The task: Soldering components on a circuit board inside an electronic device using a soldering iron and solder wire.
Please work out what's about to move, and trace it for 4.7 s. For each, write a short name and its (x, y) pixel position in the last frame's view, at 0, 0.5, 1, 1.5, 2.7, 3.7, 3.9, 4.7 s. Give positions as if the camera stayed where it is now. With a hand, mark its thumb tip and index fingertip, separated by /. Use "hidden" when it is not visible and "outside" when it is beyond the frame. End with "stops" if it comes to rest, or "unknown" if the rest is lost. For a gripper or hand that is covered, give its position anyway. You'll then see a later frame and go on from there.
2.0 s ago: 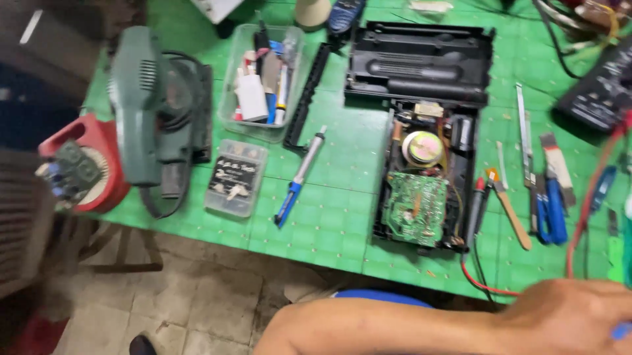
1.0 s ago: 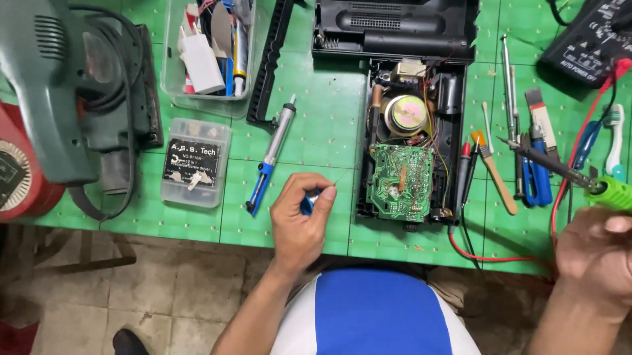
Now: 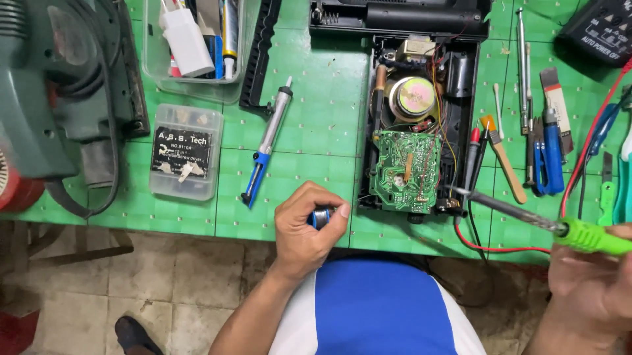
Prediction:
green-handled soldering iron: (570, 225) (539, 248) (534, 240) (530, 247) (514, 241) (513, 243) stops
blue spool of solder wire: (321, 217) (329, 223) (328, 222) (336, 219) (342, 218) stops
left hand: (348, 204)/(344, 208) (348, 212)/(344, 218) (347, 212)/(343, 217) (354, 209)/(350, 216) (360, 209)/(358, 215) stops

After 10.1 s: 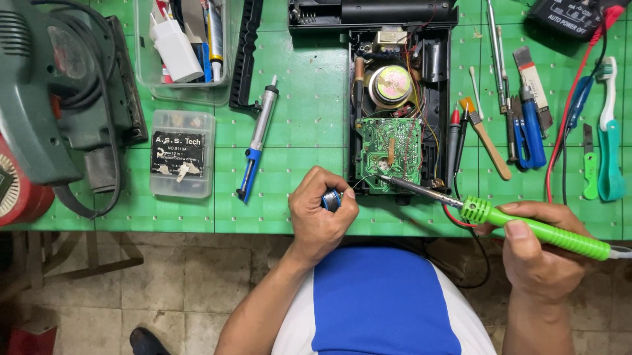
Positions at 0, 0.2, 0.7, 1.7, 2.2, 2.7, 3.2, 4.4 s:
green-handled soldering iron: (495, 216) (494, 216) (500, 216) (516, 213) (525, 220) (522, 220) (525, 220) (509, 220)
right hand: (511, 223)/(513, 211) (512, 222)/(512, 212) (516, 221)/(517, 213) (535, 221)/(532, 211) (549, 225)/(542, 216) (544, 224)/(537, 215) (548, 224)/(542, 216) (529, 224)/(526, 217)

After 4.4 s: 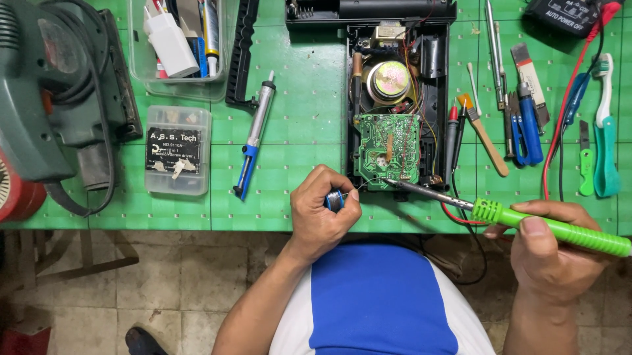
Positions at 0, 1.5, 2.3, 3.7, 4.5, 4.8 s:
green-handled soldering iron: (506, 216) (505, 218) (504, 219) (517, 223) (510, 224) (508, 223)
right hand: (526, 220)/(523, 214) (525, 223)/(520, 215) (522, 223)/(520, 216) (538, 231)/(533, 221) (528, 229)/(525, 222) (527, 229)/(524, 223)

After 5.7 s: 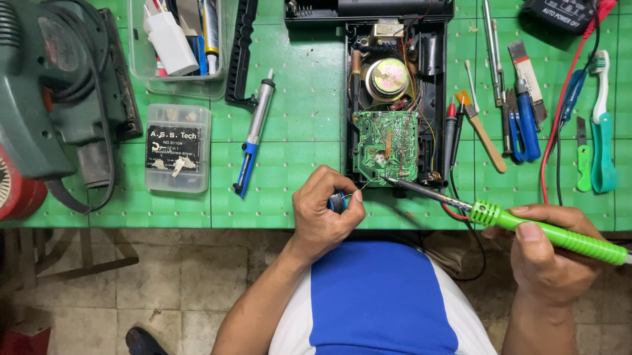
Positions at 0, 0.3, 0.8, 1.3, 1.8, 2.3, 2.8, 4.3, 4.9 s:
green-handled soldering iron: (504, 219) (508, 219) (505, 219) (514, 222) (516, 225) (506, 221) (504, 219) (505, 224) (519, 224)
right hand: (523, 223)/(521, 216) (527, 224)/(526, 214) (524, 223)/(523, 215) (532, 227)/(530, 217) (536, 233)/(531, 223) (525, 226)/(525, 216) (522, 224)/(521, 215) (520, 232)/(519, 217) (542, 231)/(540, 220)

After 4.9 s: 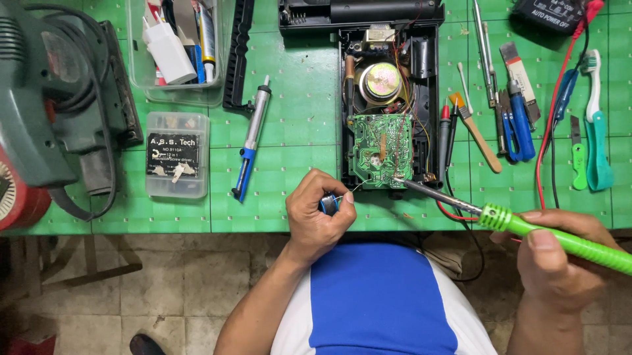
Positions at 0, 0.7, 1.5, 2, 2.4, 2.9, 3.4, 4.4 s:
green-handled soldering iron: (515, 224) (520, 218) (517, 215) (531, 210) (528, 209) (519, 201) (520, 195) (549, 198)
blue spool of solder wire: (329, 204) (323, 197) (319, 193) (322, 197) (322, 198) (324, 199) (323, 196) (327, 199)
left hand: (348, 193)/(344, 197) (341, 185)/(338, 191) (339, 181)/(334, 187) (340, 184)/(336, 189) (340, 186)/(337, 191) (343, 187)/(340, 193) (339, 184)/(336, 191) (345, 185)/(341, 191)
right hand: (536, 230)/(535, 219) (541, 224)/(538, 213) (537, 223)/(533, 210) (552, 220)/(549, 207) (553, 218)/(552, 204) (542, 210)/(536, 195) (545, 202)/(538, 191) (582, 207)/(570, 197)

